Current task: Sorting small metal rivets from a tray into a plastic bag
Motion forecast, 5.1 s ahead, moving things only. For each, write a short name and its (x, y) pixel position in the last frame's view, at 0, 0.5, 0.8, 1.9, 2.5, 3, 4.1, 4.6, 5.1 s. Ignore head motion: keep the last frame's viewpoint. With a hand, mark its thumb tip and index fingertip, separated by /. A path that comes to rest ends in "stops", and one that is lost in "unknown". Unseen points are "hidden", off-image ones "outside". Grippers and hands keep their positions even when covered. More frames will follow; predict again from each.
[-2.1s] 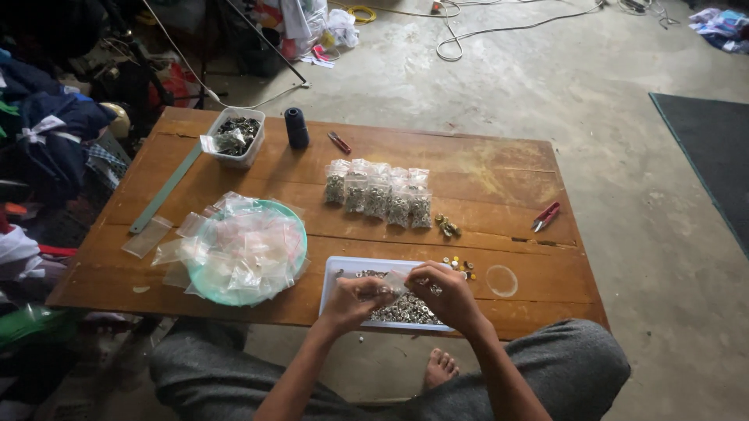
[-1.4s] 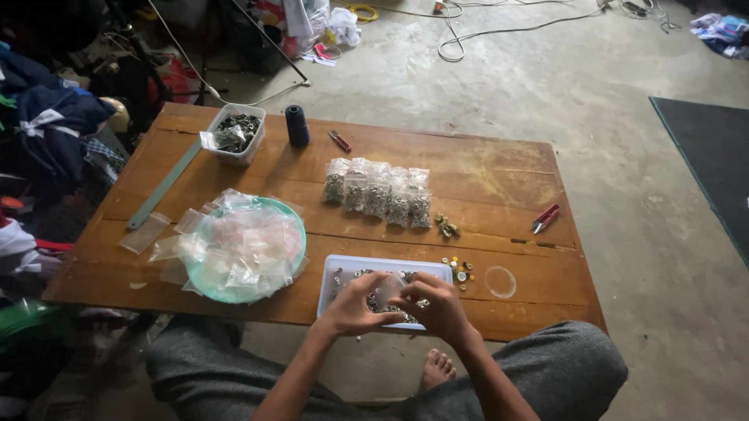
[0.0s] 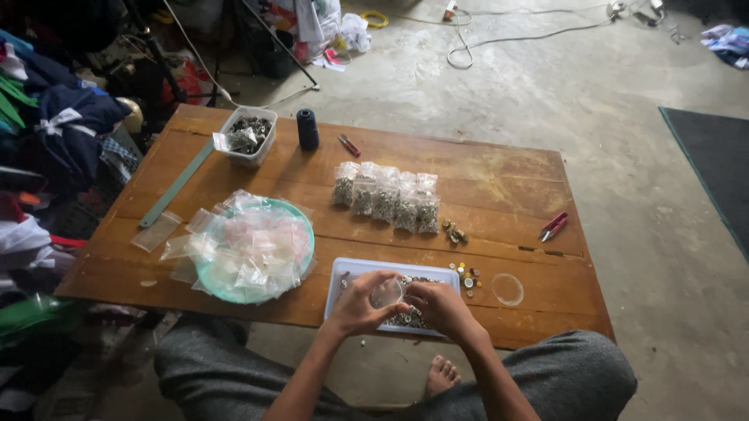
left hand: (409, 308)/(404, 274) (409, 302)/(404, 278) (409, 305)/(404, 278) (407, 298)/(401, 277) (399, 284)/(394, 278) (396, 290)/(385, 277) (405, 301)/(402, 279) (402, 297)/(399, 273) (399, 295)/(398, 275)
right hand: (408, 301)/(407, 299) (407, 286)/(404, 280) (409, 287)/(405, 282) (406, 290)/(405, 281) (399, 306)/(395, 291) (401, 294)/(403, 290) (399, 284)/(404, 284) (400, 286)/(398, 281) (404, 283)/(406, 283)

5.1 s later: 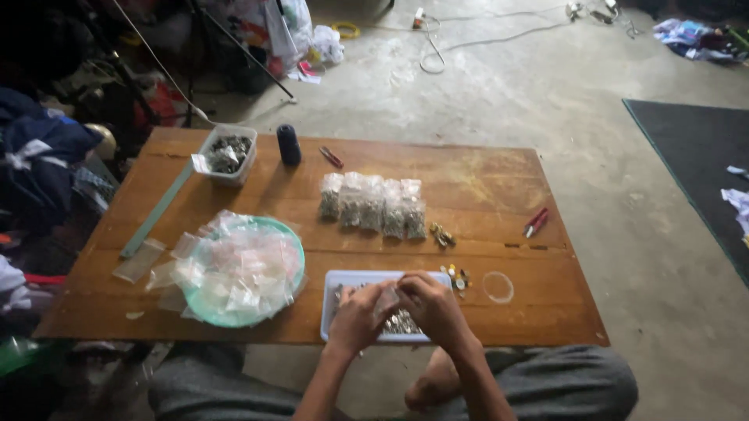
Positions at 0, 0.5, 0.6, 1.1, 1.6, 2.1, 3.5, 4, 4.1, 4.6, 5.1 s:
right hand: (400, 292)/(401, 292) (401, 295)/(403, 295) (397, 296)/(397, 291) (393, 308)/(395, 299) (400, 297)/(395, 291) (401, 296)/(397, 291) (409, 302)/(412, 298) (413, 295)/(408, 292) (414, 288)/(408, 283) (401, 294)/(393, 293) (398, 293)/(391, 291)

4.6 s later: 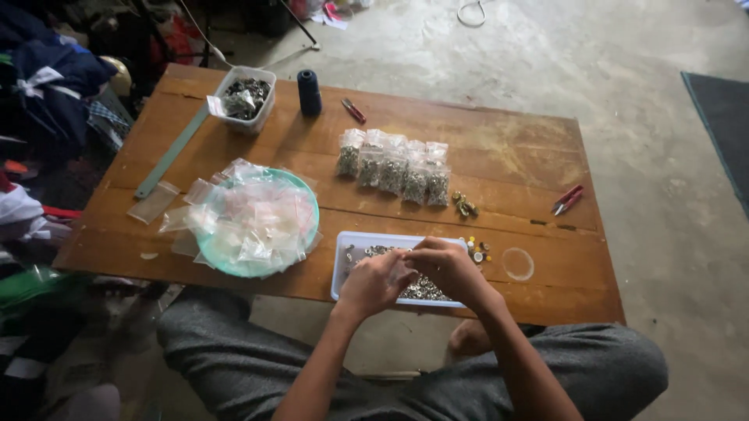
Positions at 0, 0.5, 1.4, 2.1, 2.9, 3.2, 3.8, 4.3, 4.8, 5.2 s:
small clear plastic zip bag: (400, 269) (400, 273) (401, 272) (402, 270) (390, 262) (388, 260) (392, 261) stops
left hand: (412, 278)/(407, 256) (416, 276)/(409, 255) (415, 279)/(410, 257) (417, 278)/(409, 255) (412, 272)/(387, 246) (408, 266)/(382, 243) (411, 270)/(392, 250) stops
right hand: (414, 263)/(406, 261) (411, 262)/(404, 259) (417, 263)/(410, 263) (427, 262)/(417, 257) (399, 291)/(402, 281) (420, 279)/(414, 278) (427, 286)/(422, 284) (432, 271)/(429, 266) (417, 254)/(415, 246) (418, 250)/(410, 241)

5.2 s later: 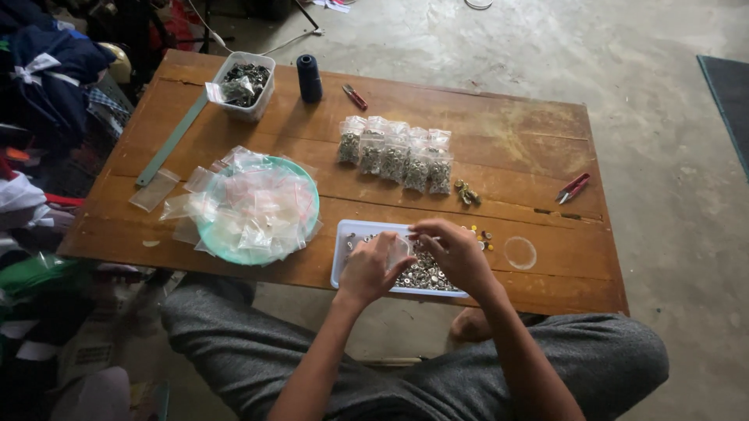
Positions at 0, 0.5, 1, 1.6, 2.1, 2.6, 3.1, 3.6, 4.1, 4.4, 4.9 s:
small clear plastic zip bag: (398, 251) (407, 247) (409, 245) (402, 249) (382, 242) (337, 229) (350, 229) (367, 239) (391, 250) stops
left hand: (413, 261)/(394, 240) (409, 271)/(408, 232) (420, 267)/(416, 234) (416, 269)/(411, 253) (400, 258)/(391, 241) (351, 231)/(355, 220) (365, 225)/(362, 209) (387, 238)/(377, 219) (414, 260)/(399, 234) (414, 262)/(403, 233) (416, 264)/(405, 237)
right hand: (419, 238)/(411, 229) (427, 250)/(420, 246) (430, 241)/(422, 236) (425, 248)/(424, 242) (445, 215)/(442, 208) (357, 266)/(350, 256) (382, 255)/(373, 248) (423, 266)/(425, 265) (434, 265)/(431, 267) (426, 260)/(427, 262) (421, 246)/(415, 237)

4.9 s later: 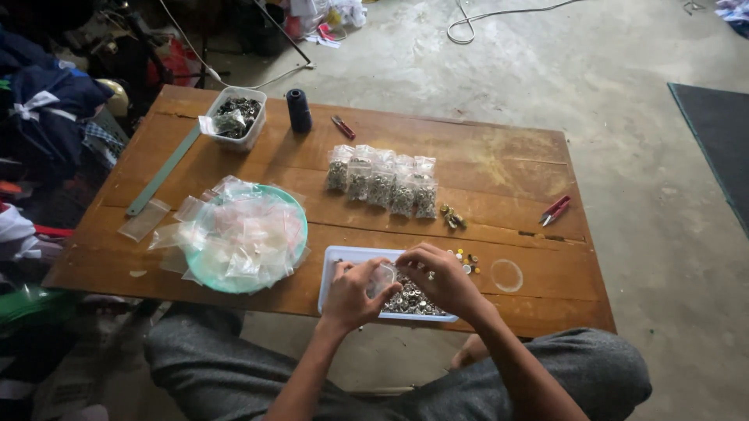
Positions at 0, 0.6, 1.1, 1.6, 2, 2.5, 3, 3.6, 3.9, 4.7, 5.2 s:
right hand: (404, 270)/(397, 263) (409, 296)/(419, 291) (410, 280)/(406, 274) (400, 284)/(391, 274) (406, 297)/(415, 296) (407, 291)/(411, 292) (399, 282)/(403, 280) (411, 292)/(419, 293) (408, 299)/(414, 297) (404, 282)/(406, 278) (409, 297)/(412, 297)

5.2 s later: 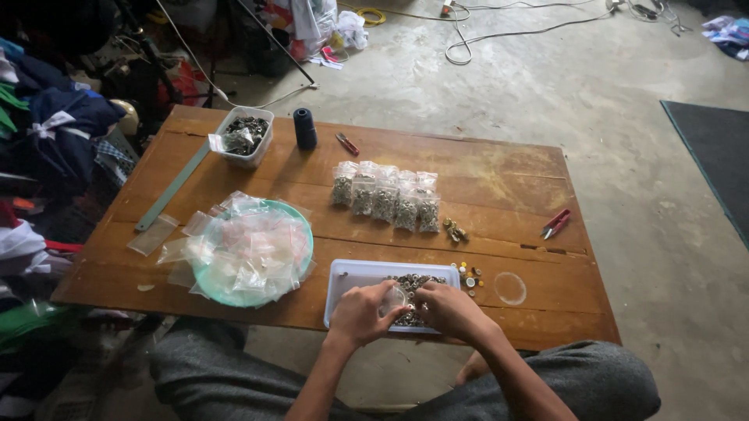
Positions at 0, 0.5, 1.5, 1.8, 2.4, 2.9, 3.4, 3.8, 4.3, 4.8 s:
right hand: (416, 308)/(419, 308) (420, 309)/(421, 307) (398, 289)/(406, 288) (401, 292)/(410, 292) (407, 282)/(408, 282) (415, 284)/(411, 284) (427, 290)/(421, 292) (415, 292)/(414, 288) (423, 292)/(424, 293) (422, 303)/(418, 299)

